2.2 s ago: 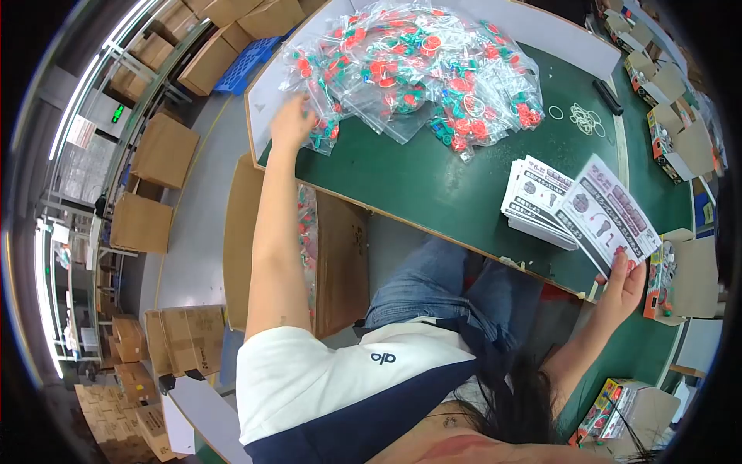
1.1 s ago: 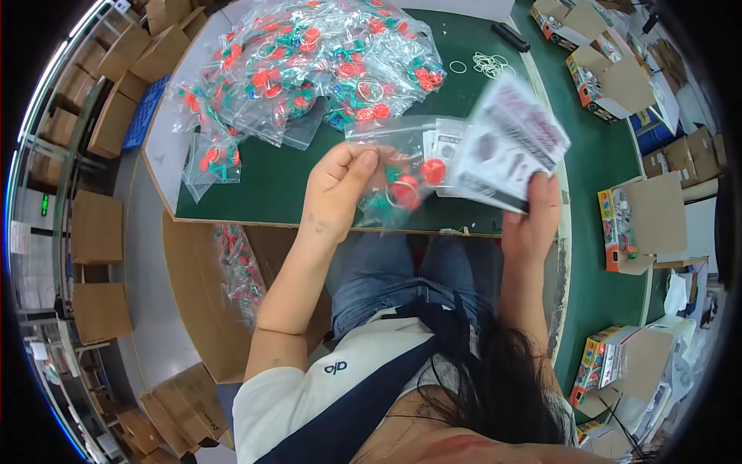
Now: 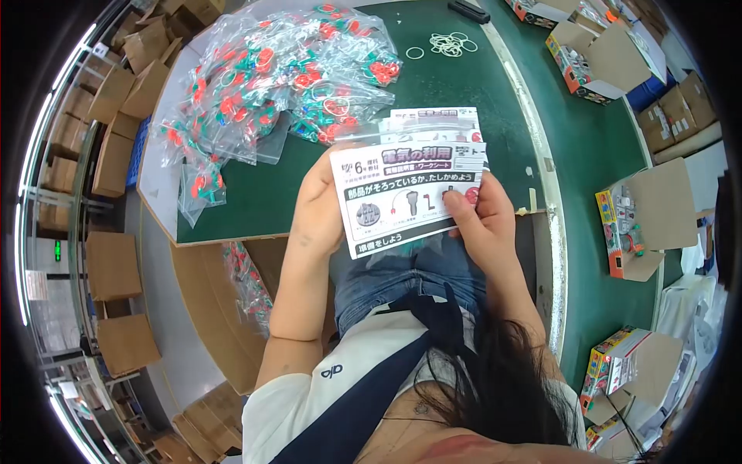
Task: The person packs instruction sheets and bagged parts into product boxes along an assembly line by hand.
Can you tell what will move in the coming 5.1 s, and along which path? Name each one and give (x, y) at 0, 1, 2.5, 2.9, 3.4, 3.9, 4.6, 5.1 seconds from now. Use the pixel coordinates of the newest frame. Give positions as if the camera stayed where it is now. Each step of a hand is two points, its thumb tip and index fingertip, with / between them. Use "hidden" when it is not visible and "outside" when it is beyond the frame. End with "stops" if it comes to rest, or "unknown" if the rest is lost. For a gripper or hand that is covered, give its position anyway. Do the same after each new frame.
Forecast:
printed instruction sheet: (409, 195) (613, 154) hidden hidden hidden hidden (632, 315) (632, 315)
clear bag of red and green parts: (406, 131) (574, 181) hidden hidden hidden hidden hidden hidden
printed instruction sheet: (435, 119) (435, 119) (440, 120) (456, 113) (501, 134) (373, 194) (427, 180) (649, 171)
clear bag of red and green parts: (203, 189) (203, 189) (203, 189) (228, 181) (227, 175) (398, 221) (407, 166) (621, 165)
left hand: (352, 159)/(371, 150) (425, 159)/(423, 127) (406, 215)/(414, 194) (217, 198)/(210, 195) (197, 163)/(193, 167) (360, 149)/(363, 136) (410, 181)/(402, 158) (415, 175)/(416, 148)
right hand: (458, 193)/(455, 170) (609, 182)/(608, 169) (475, 125)/(490, 130) (474, 118)/(478, 127) (524, 153)/(521, 144) (412, 183)/(421, 174) (448, 195)/(439, 160) (641, 176)/(643, 172)

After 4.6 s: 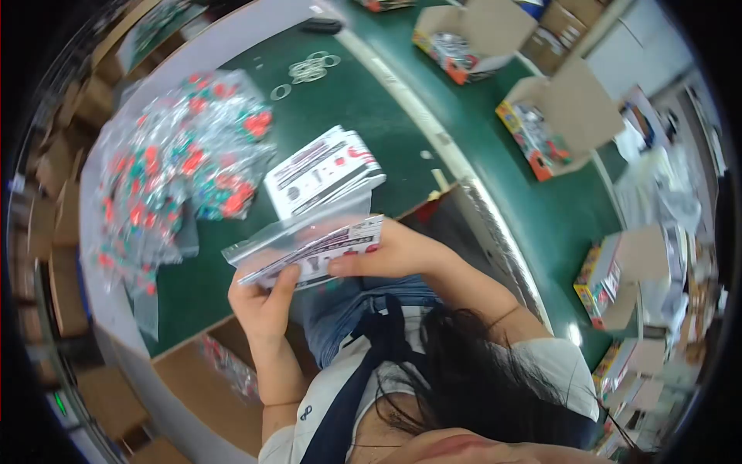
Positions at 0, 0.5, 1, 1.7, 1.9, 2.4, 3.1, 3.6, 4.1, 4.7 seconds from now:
printed instruction sheet: (315, 253) (583, 118) (561, 128) (567, 169) (567, 169) (567, 169) (567, 169) hidden hidden hidden
clear bag of red and green parts: (299, 232) (548, 125) (540, 141) hidden hidden hidden hidden hidden hidden hidden
printed instruction sheet: (321, 174) (321, 174) (321, 174) (321, 174) (314, 168) (320, 159) (328, 166) (244, 227) (291, 205) (542, 104)
clear bag of red and green parts: (143, 299) (143, 299) (143, 299) (143, 299) (143, 299) (148, 301) (114, 302) (257, 211) (268, 195) (521, 126)
left hand: (292, 269)/(274, 243) (294, 260)/(285, 225) (320, 248)/(314, 217) (321, 253)/(316, 223) (285, 280)/(280, 254) (148, 331)/(144, 342) (77, 301)/(80, 296) (186, 216)/(208, 189) (257, 222)/(241, 190) (276, 207)/(270, 177)
right hand: (340, 269)/(317, 227) (575, 128)/(575, 121) (566, 141)/(585, 140) (455, 120)/(454, 113) (343, 153)/(365, 149) (339, 147)/(354, 153) (377, 150)/(368, 137) (294, 191)/(288, 181) (320, 200)/(312, 187) (550, 121)/(551, 115)

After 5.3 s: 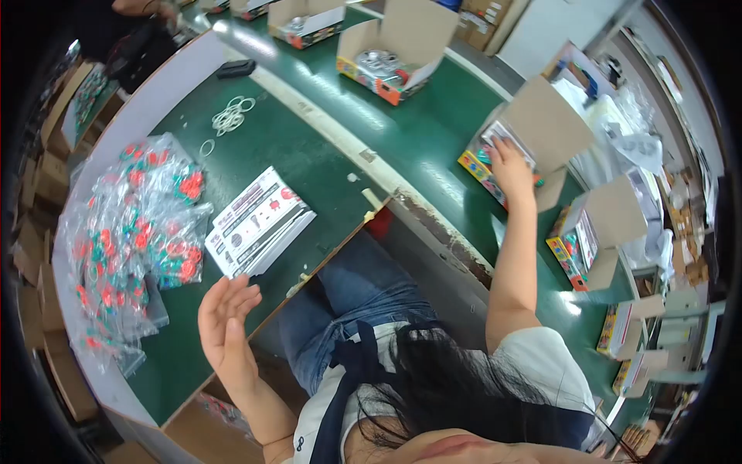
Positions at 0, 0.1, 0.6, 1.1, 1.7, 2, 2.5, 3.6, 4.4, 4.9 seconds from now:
printed instruction sheet: (508, 142) (493, 143) (422, 297) hidden hidden hidden hidden hidden hidden hidden
printed instruction sheet: (257, 220) (257, 220) (234, 229) (226, 225) (189, 415) (199, 373) (185, 333) (469, 82) (471, 120) (445, 129)
clear bag of red and green parts: (119, 350) (119, 350) (119, 350) (125, 350) (192, 359) (213, 277) (240, 303) (444, 105) (456, 139) hidden
left hand: (231, 317)/(222, 278) (233, 318)/(224, 280) (218, 367)/(209, 344) (124, 372)/(121, 377) (148, 354)/(143, 347) (173, 324)/(178, 305) (207, 317)/(199, 292) (233, 276)/(237, 270) (250, 264)/(257, 259) (250, 274)/(256, 267)
right hand: (495, 151)/(501, 136) (486, 141)/(493, 125) (269, 193)/(290, 190) (272, 184)/(274, 180) (219, 341)/(211, 336) (232, 300)/(227, 287) (232, 271)/(230, 240) (478, 93)/(482, 82) (485, 124)/(513, 115) (449, 119)/(453, 107)

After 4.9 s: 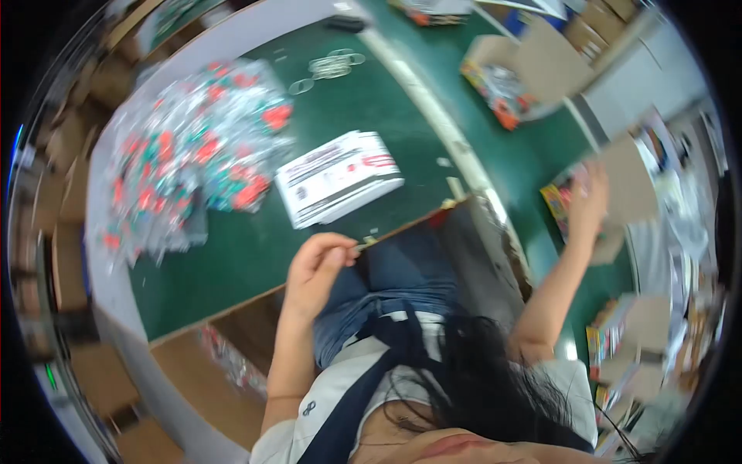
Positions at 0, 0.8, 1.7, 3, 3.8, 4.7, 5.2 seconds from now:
printed instruction sheet: (576, 182) (591, 277) (591, 277) (591, 277) (591, 277) hidden hidden
printed instruction sheet: (339, 174) (326, 164) (352, 192) (290, 193) (571, 151) (579, 182) (579, 182)
clear bag of red and green parts: hidden hidden (100, 222) (311, 226) (551, 175) hidden hidden
left hand: (338, 250)/(347, 244) (160, 273)/(164, 267) (89, 228)/(86, 226) (280, 220)/(277, 196) (292, 213)/(301, 183) unknown
right hand: (578, 171)/(583, 161) (359, 154)/(378, 162) (406, 173)/(396, 160) (338, 176)/(348, 157) (569, 168)/(588, 166) outside (324, 28)/(332, 14)

